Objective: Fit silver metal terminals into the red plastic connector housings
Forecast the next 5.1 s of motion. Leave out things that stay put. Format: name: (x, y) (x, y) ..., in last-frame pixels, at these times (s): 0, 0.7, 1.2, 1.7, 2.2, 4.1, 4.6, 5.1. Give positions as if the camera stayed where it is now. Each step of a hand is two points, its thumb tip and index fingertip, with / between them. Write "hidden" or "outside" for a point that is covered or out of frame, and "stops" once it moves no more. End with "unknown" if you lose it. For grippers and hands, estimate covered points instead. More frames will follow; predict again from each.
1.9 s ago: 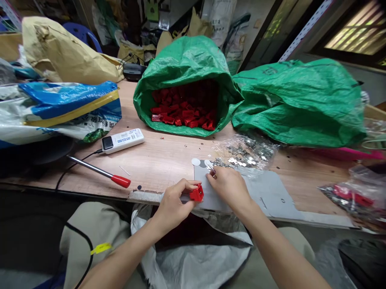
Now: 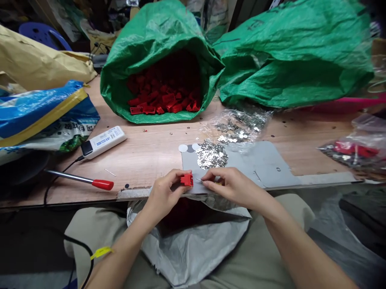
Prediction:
red plastic connector housing: (187, 180) (188, 179) (188, 180) (188, 179) (171, 169) hidden (190, 183) (180, 175)
small screwdriver with yellow-banded handle: (211, 181) (211, 183) (210, 183) (208, 183) (209, 179) hidden hidden (230, 129)
left hand: (189, 185)/(190, 175) (190, 185)/(192, 173) (190, 185)/(192, 173) (189, 185)/(192, 174) (175, 168)/(175, 165) unknown
right hand: (205, 182)/(203, 186) (203, 182)/(202, 187) (202, 181)/(202, 186) (202, 182)/(203, 187) (205, 178)/(198, 169) unknown

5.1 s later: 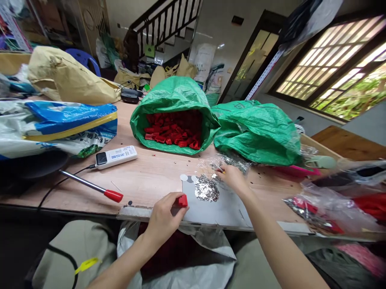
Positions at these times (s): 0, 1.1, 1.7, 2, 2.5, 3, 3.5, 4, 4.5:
red plastic connector housing: (182, 201) (180, 199) (181, 200) (179, 199) (180, 196) (180, 198) (182, 201) (192, 218) (189, 210)
small screwdriver with yellow-banded handle: (221, 170) (226, 169) (223, 170) (217, 172) (200, 195) (195, 200) (198, 197) (208, 215) (212, 212)
left hand: (186, 206)/(187, 197) (185, 204)/(185, 196) (184, 206)/(185, 197) (183, 203)/(183, 194) (184, 202)/(179, 194) (183, 203)/(180, 195) (183, 206)/(181, 199) (190, 223)/(192, 217) (189, 217)/(188, 206)
right hand: (218, 173)/(217, 175) (222, 171)/(221, 172) (219, 173)/(219, 174) (212, 173)/(214, 176) (191, 188)/(190, 186) (187, 195)/(183, 191) (188, 195)/(191, 204) (194, 211)/(194, 218) (199, 206)/(198, 210)

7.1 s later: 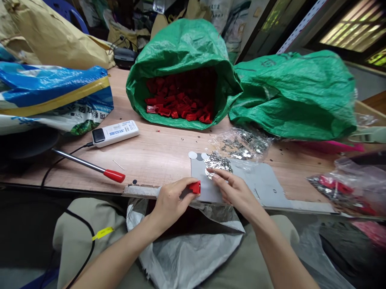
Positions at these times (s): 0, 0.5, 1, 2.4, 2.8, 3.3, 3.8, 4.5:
red plastic connector housing: (194, 188) (196, 186) (196, 186) (197, 186) (191, 179) (185, 185) (175, 178) (193, 217)
small screwdriver with yellow-banded handle: (222, 178) (214, 189) (217, 191) (213, 194) (216, 183) (213, 199) (200, 185) (218, 138)
left hand: (196, 192)/(199, 182) (195, 191)/(198, 180) (196, 191)/(198, 179) (197, 191)/(199, 180) (192, 177)/(188, 171) (182, 172)/(185, 188) (171, 167)/(176, 183) (195, 214)/(188, 215)
right hand: (210, 176)/(205, 172) (211, 192)/(208, 193) (211, 191)/(207, 193) (209, 192)/(210, 197) (214, 186)/(208, 179) (200, 188)/(189, 177) (187, 185)/(177, 171) (206, 136)/(207, 130)

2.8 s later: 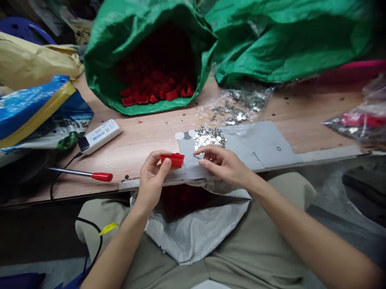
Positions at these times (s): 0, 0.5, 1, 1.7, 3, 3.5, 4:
red plastic connector housing: (173, 161) (164, 168) (152, 165) (178, 197) (169, 161) (161, 158) (164, 156)
small screwdriver with yellow-banded handle: (204, 157) (181, 179) (162, 167) (194, 109) (219, 109) (233, 123) (364, 154)
small silver metal terminal: hidden hidden hidden hidden hidden (218, 125) (302, 149)
left hand: (171, 159)/(169, 154) (156, 157)/(166, 171) (144, 155)/(157, 169) (178, 194)/(176, 196) (173, 165)/(173, 157) (167, 161)/(161, 152) (173, 160)/(161, 151)
right hand: (200, 162)/(195, 156) (177, 168)/(158, 160) (163, 168)/(150, 157) (184, 111)/(187, 104) (219, 112)/(220, 117) (220, 124)/(228, 126) (305, 145)/(307, 146)

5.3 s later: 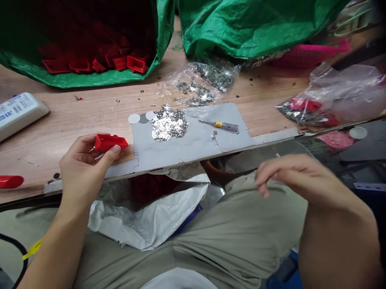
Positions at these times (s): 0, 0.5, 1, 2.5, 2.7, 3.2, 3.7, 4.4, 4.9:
red plastic connector housing: (110, 144) (113, 144) (113, 145) (117, 157) (120, 159) (114, 161) (118, 161) (122, 163) (122, 164)
small screwdriver with yellow-banded handle: (221, 125) (221, 125) (221, 125) (127, 145) (122, 150) (98, 152) (105, 152) (121, 158) (120, 157)
left hand: (120, 147)/(108, 135) (123, 148)/(110, 136) (123, 148)/(113, 139) (123, 161)/(116, 152) (121, 163)/(117, 154) (121, 163)/(108, 157) (118, 165)/(110, 159) (120, 166)/(117, 161) (121, 167)/(115, 161)

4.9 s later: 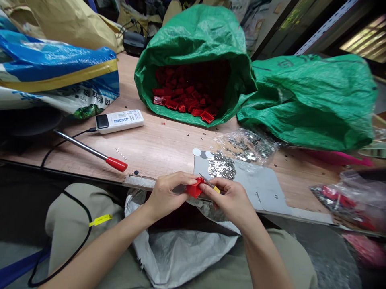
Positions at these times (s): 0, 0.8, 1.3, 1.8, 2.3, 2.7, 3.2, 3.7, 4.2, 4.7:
red plastic connector housing: (195, 189) (196, 190) (201, 195) (193, 180) (192, 177) stops
small screwdriver with yellow-banded handle: (215, 188) (217, 190) (212, 186) (219, 145) (214, 147) (212, 148) (212, 147) (213, 143) (210, 144) (212, 141)
left hand: (190, 190)/(198, 186) (190, 190)/(200, 184) (202, 200)/(202, 189) (194, 186)/(195, 176) (197, 183)/(192, 173) stops
right hand: (200, 184)/(203, 192) (204, 184)/(208, 197) (210, 193)/(207, 203) (216, 147)/(213, 147) (213, 146)/(212, 148) (213, 148)/(211, 147) (211, 147)/(210, 146) (209, 145)/(211, 148) (210, 143)/(210, 142) (209, 142)/(210, 145)

